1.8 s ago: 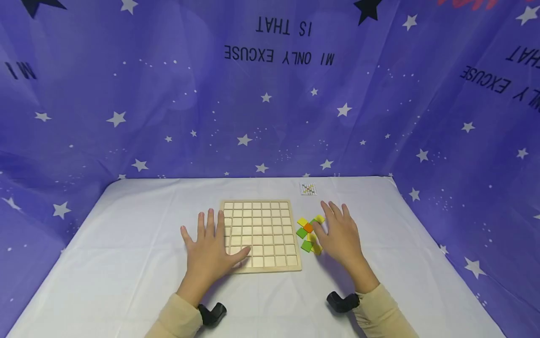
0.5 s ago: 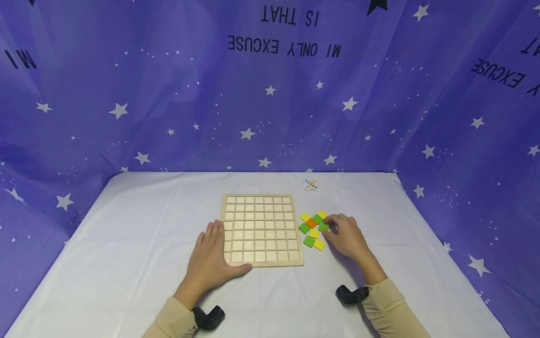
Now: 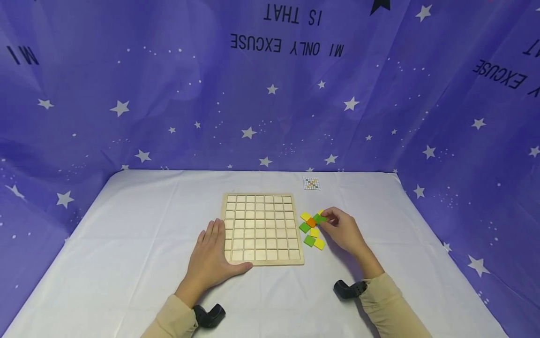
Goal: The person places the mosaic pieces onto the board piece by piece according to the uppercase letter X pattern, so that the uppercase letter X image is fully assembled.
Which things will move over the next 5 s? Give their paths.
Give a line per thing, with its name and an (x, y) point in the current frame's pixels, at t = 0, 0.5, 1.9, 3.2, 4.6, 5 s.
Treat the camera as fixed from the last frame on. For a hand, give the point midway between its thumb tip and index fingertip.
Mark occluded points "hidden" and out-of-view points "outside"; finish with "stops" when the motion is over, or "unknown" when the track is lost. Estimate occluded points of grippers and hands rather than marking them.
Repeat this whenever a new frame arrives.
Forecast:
green square tile: (323, 220) (274, 205) (240, 206) stops
green square tile: (317, 218) (317, 218) (317, 218) (319, 218) (254, 211) (249, 213)
right hand: (319, 221) (272, 205) (238, 206) (317, 221) (252, 211) (247, 212)

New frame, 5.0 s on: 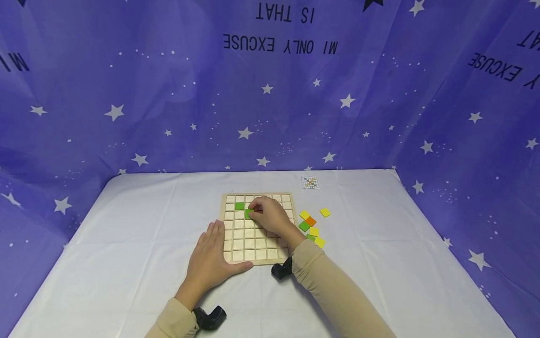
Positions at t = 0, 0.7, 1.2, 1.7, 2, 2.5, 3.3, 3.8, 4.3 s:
orange square tile: (311, 222) (311, 222) (311, 221) (310, 220) (310, 219) (299, 213) (259, 219) stops
right hand: (246, 213) (252, 217) (300, 211) (310, 221) (309, 222) (298, 214) (257, 220) (259, 224) (291, 212)

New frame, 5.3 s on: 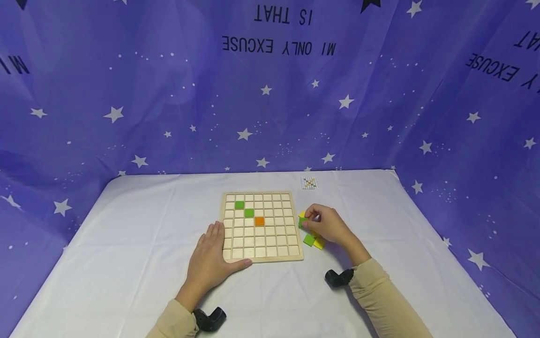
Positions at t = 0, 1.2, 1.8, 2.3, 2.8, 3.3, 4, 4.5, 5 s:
green square tile: (302, 223) (268, 230) stops
green square tile: (309, 239) (309, 239) (309, 239) (308, 238) (302, 233) (283, 236) stops
right hand: (302, 223) (268, 232) (289, 224) (303, 241) (297, 237) (277, 240) (276, 242) (299, 221) (324, 214)

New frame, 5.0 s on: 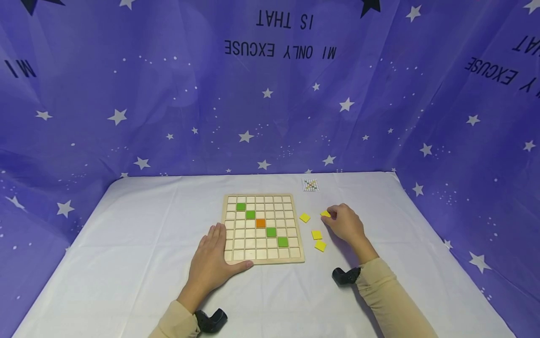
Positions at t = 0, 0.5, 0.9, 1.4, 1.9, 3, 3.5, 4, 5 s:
yellow square tile: (326, 214) (316, 209) (292, 205) (278, 205) stops
yellow square tile: (305, 218) (305, 218) hidden hidden hidden hidden (310, 217) (307, 216) (269, 213)
right hand: (325, 216) (314, 210) (290, 205) (276, 205) (276, 206) (302, 212) (308, 218) (305, 217) (267, 214)

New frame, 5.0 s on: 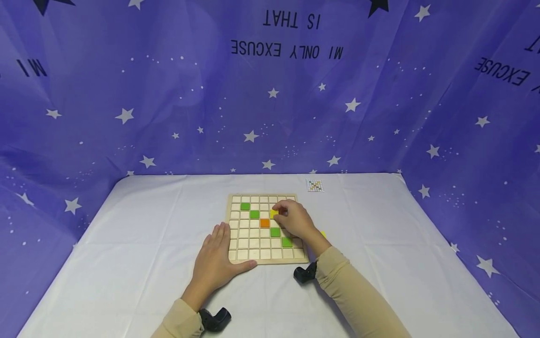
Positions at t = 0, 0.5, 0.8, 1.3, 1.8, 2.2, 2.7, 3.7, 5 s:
yellow square tile: (324, 235) (324, 235) (324, 235) (324, 235) (320, 235) (311, 224) (267, 225) (253, 232) (254, 233)
right hand: (271, 214) (272, 217) (282, 216) (315, 223) (320, 236) (309, 225) (266, 226) (251, 234) (320, 244)

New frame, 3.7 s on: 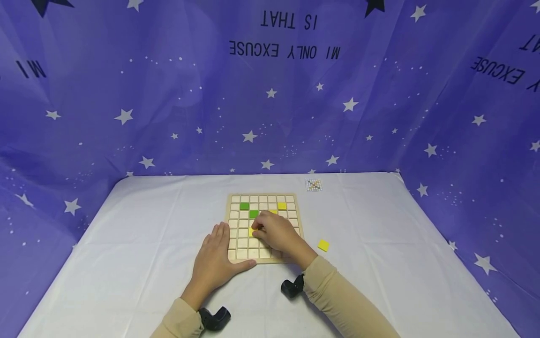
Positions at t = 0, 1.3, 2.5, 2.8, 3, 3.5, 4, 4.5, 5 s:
yellow square tile: (323, 245) (323, 243) (266, 240) (247, 241) (243, 241) (242, 243) (241, 243) (241, 243) hidden
right hand: (250, 234) (319, 243) (263, 241) (244, 243) (239, 243) (238, 244) stops

